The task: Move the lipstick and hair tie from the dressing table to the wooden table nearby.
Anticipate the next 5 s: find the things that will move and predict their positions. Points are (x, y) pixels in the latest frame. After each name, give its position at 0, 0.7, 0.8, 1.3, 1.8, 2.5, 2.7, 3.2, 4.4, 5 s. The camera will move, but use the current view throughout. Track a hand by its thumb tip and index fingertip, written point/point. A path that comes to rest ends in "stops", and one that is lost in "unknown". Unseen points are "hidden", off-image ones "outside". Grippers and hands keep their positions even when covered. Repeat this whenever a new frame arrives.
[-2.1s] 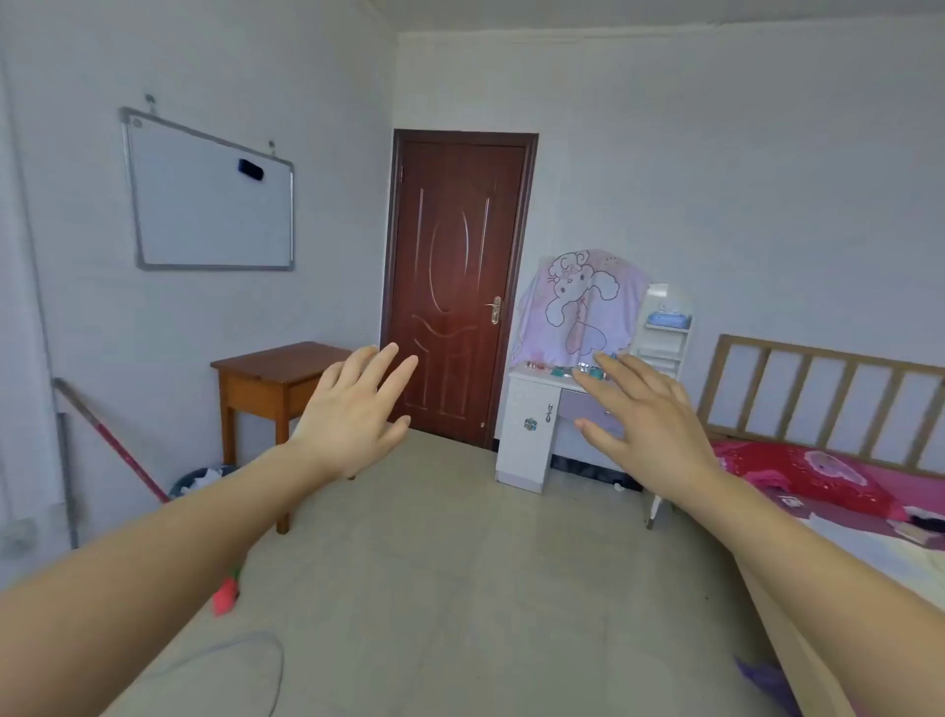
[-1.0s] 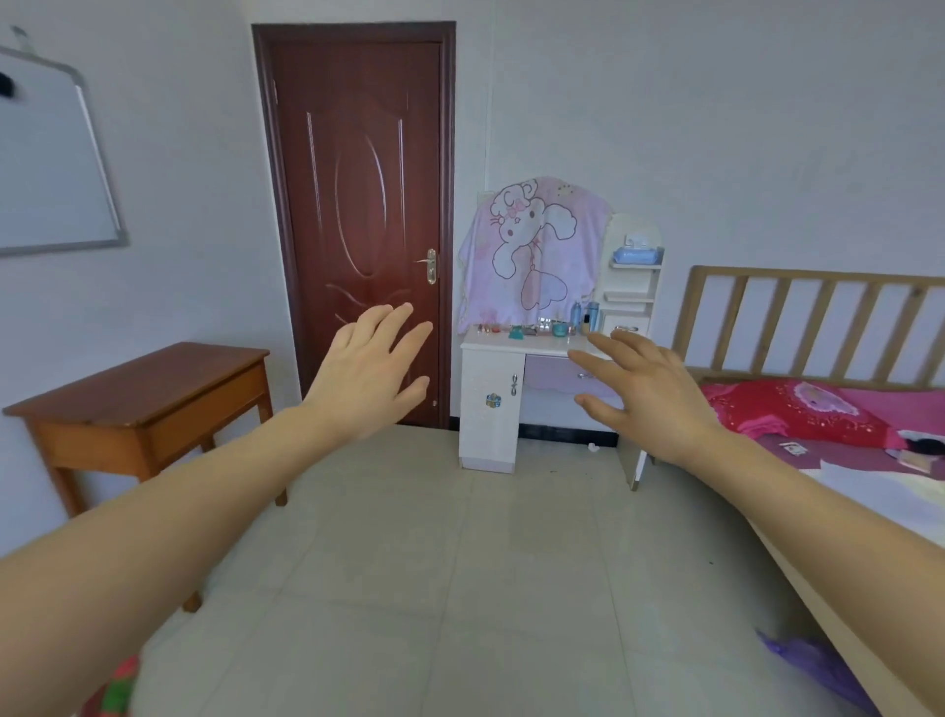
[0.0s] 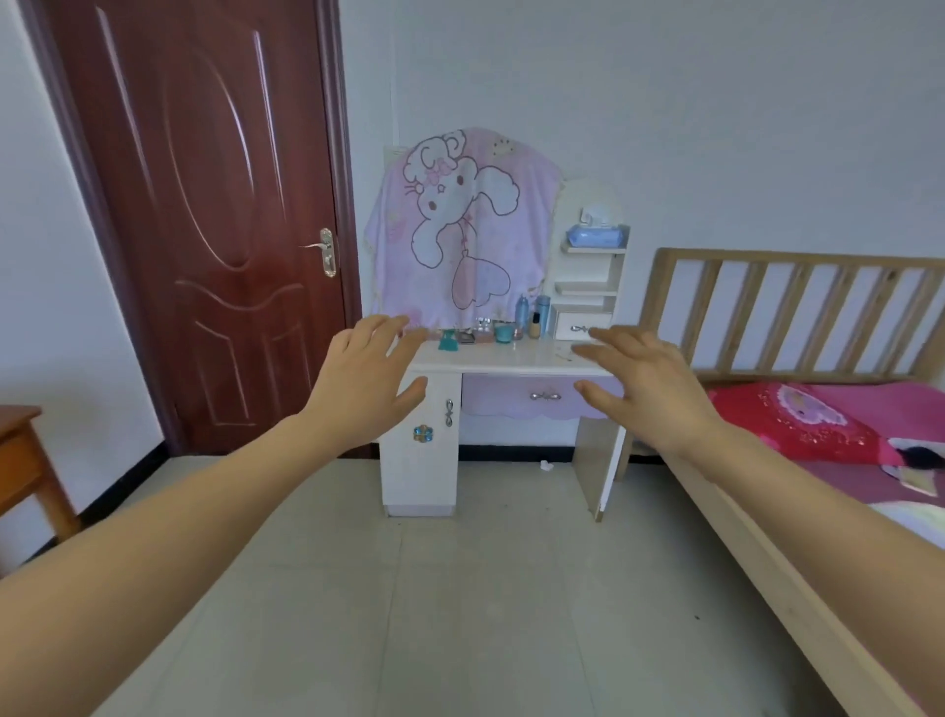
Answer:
left hand: (424, 378)/(411, 347) (335, 306)/(325, 284) (325, 290)/(316, 270) (360, 292)/(354, 279) (367, 295)/(361, 286) (398, 335)/(394, 334) (402, 339)/(394, 332) (392, 342)/(391, 342) (407, 337)/(395, 336) (404, 340)/(397, 340)
right hand: (577, 380)/(569, 337) (450, 303)/(444, 283) (441, 283)/(438, 264) (442, 286)/(442, 273) (418, 302)/(418, 294) (423, 340)/(427, 339) (418, 342)/(422, 341) (413, 334)/(415, 332) (416, 320)/(419, 321) (422, 325)/(425, 324)

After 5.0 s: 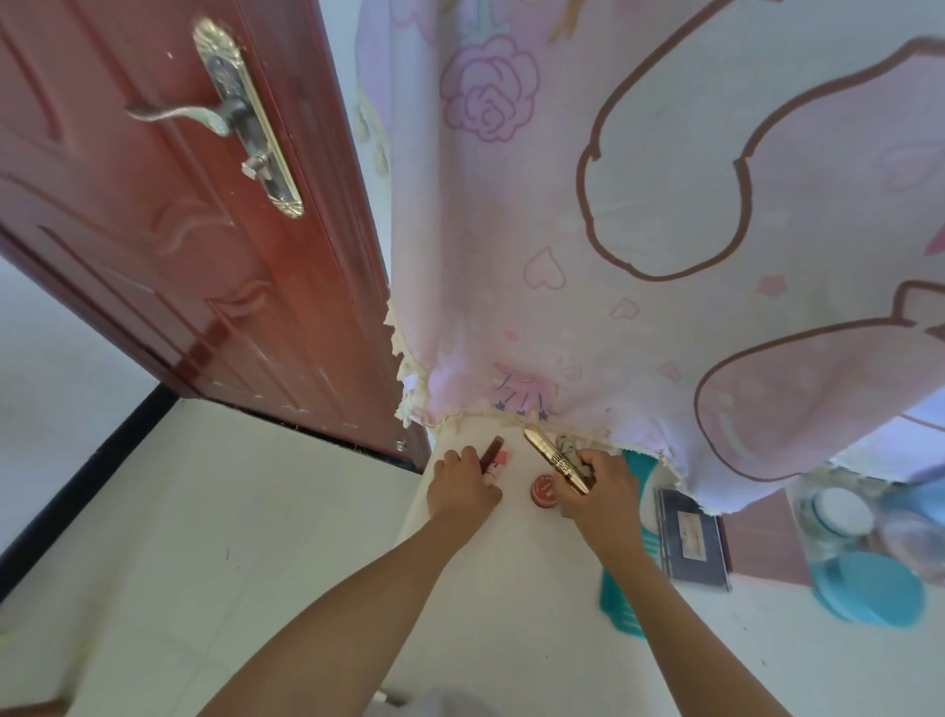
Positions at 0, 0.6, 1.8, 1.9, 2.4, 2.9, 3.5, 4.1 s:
pink lipstick tube: (498, 466) (497, 478) outside outside hidden hidden hidden hidden
gold cosmetic tube: (557, 461) (566, 475) outside outside hidden hidden hidden hidden
pale green scrunchie hair tie: (571, 454) (580, 469) (101, 701) outside hidden hidden hidden hidden
left hand: (489, 485)/(472, 466) (484, 490)/(477, 495) outside outside unknown
right hand: (552, 477)/(566, 467) (561, 488)/(576, 486) outside outside unknown

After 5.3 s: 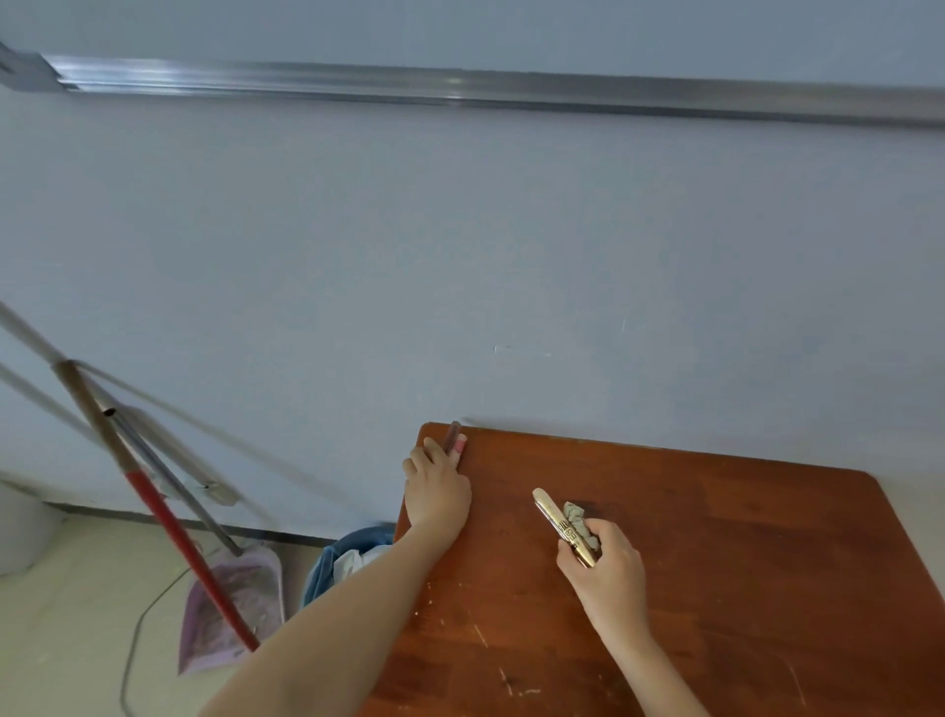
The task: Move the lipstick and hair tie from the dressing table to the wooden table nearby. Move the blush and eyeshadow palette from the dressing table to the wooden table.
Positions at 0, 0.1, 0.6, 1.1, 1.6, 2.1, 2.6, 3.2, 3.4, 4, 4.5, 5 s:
brown lip pencil with silver cap: (450, 439) (452, 442) (441, 462) (441, 462) (416, 471) (449, 442) (457, 459) (457, 459) (457, 459) (457, 459) (457, 459) hidden
gold cosmetic tube: (564, 528) (557, 528) (538, 535) (493, 469) (470, 459) (470, 448) (476, 465) (476, 465) (476, 465) (476, 465) (476, 465) hidden
pale green scrunchie hair tie: (580, 523) (573, 525) (556, 531) (505, 469) (485, 464) (483, 452) (502, 438) (507, 451) (507, 451) (507, 451) (507, 451) hidden
left hand: (446, 467)/(431, 429) (447, 473)/(439, 431) (440, 525)/(410, 477) (444, 534)/(424, 480) (444, 484)/(395, 446) (445, 489)/(439, 447) (447, 492)/(445, 451) (451, 493)/(442, 453) (450, 492)/(439, 451) (424, 494)/(417, 448) (586, 690)/(622, 618) unknown
right hand: (559, 541)/(572, 528) (551, 541)/(567, 527) (532, 552)/(544, 544) (493, 478)/(502, 473) (473, 473)/(482, 448) (472, 457)/(483, 438) (501, 444)/(499, 427) (479, 493)/(479, 483) (493, 486)/(496, 467) (513, 517)/(526, 465) outside unknown

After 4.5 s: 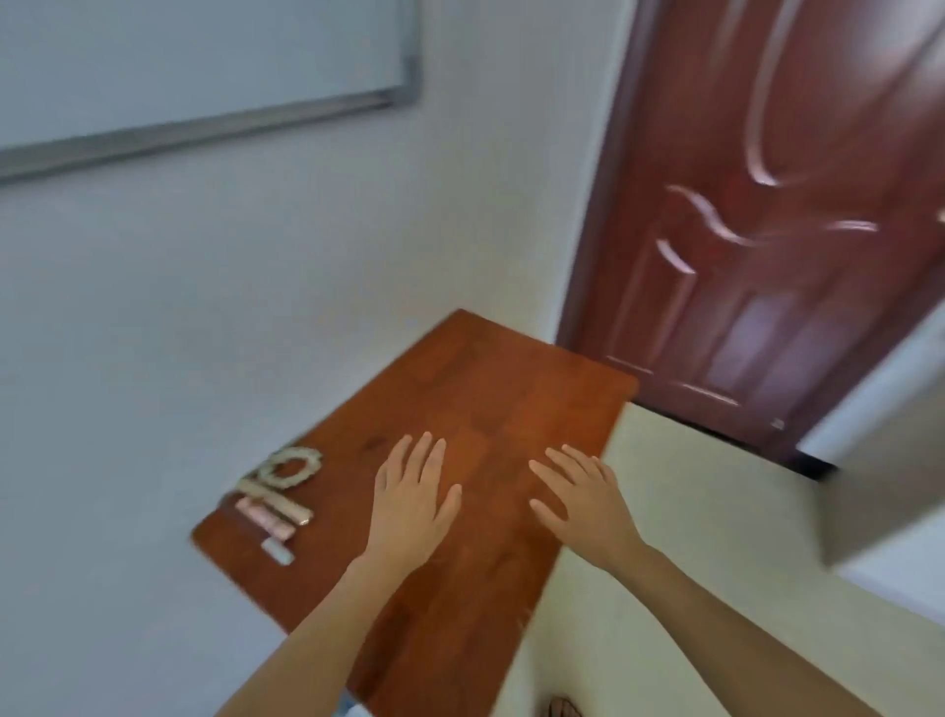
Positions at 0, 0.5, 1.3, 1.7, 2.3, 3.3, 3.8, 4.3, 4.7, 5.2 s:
left hand: (456, 478)/(437, 436) outside outside outside outside outside outside outside outside outside
right hand: (530, 499)/(529, 460) outside unknown

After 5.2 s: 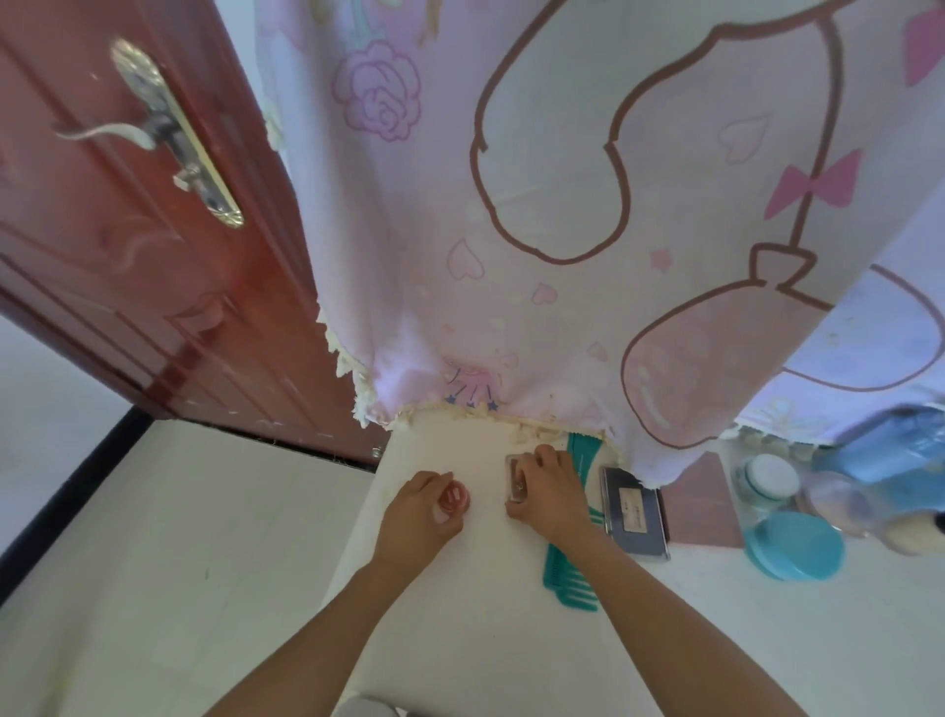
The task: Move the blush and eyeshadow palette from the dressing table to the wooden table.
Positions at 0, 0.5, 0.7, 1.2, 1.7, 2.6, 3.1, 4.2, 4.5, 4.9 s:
small round red blush pot: (453, 500) (330, 571) (236, 668) outside hidden hidden hidden hidden hidden outside
small square brown eyeshadow palette: (520, 478) (409, 533) (336, 594) outside hidden hidden hidden outside outside outside
left hand: (457, 507)/(450, 468) (347, 587)/(324, 549) (256, 676)/(222, 641) outside unknown
right hand: (505, 498)/(520, 477) (409, 572)/(410, 531) (344, 635)/(335, 593) outside unknown

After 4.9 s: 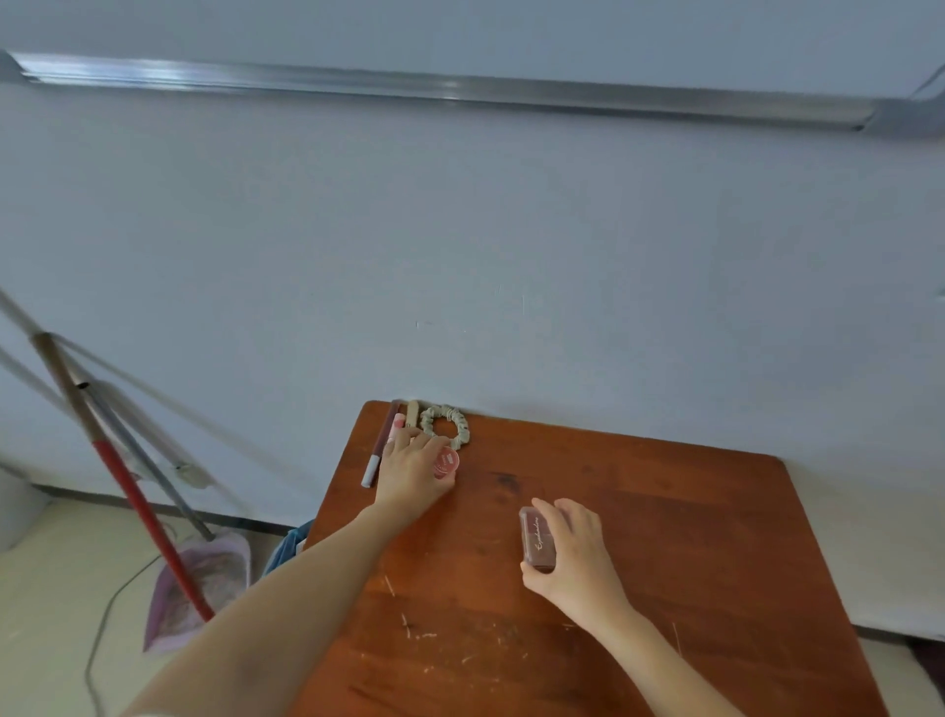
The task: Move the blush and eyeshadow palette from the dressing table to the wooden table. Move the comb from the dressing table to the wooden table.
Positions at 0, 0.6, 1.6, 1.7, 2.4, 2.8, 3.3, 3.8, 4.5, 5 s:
small square brown eyeshadow palette: (537, 538) (481, 466) (481, 456) (481, 456) (481, 456) hidden hidden hidden hidden hidden
left hand: (452, 464)/(446, 436) (371, 495)/(357, 464) (418, 457)/(404, 412) (443, 449)/(434, 403) outside unknown
right hand: (516, 553)/(531, 488) (465, 482)/(480, 438) (523, 491)/(535, 431) (549, 498)/(566, 435) outside unknown

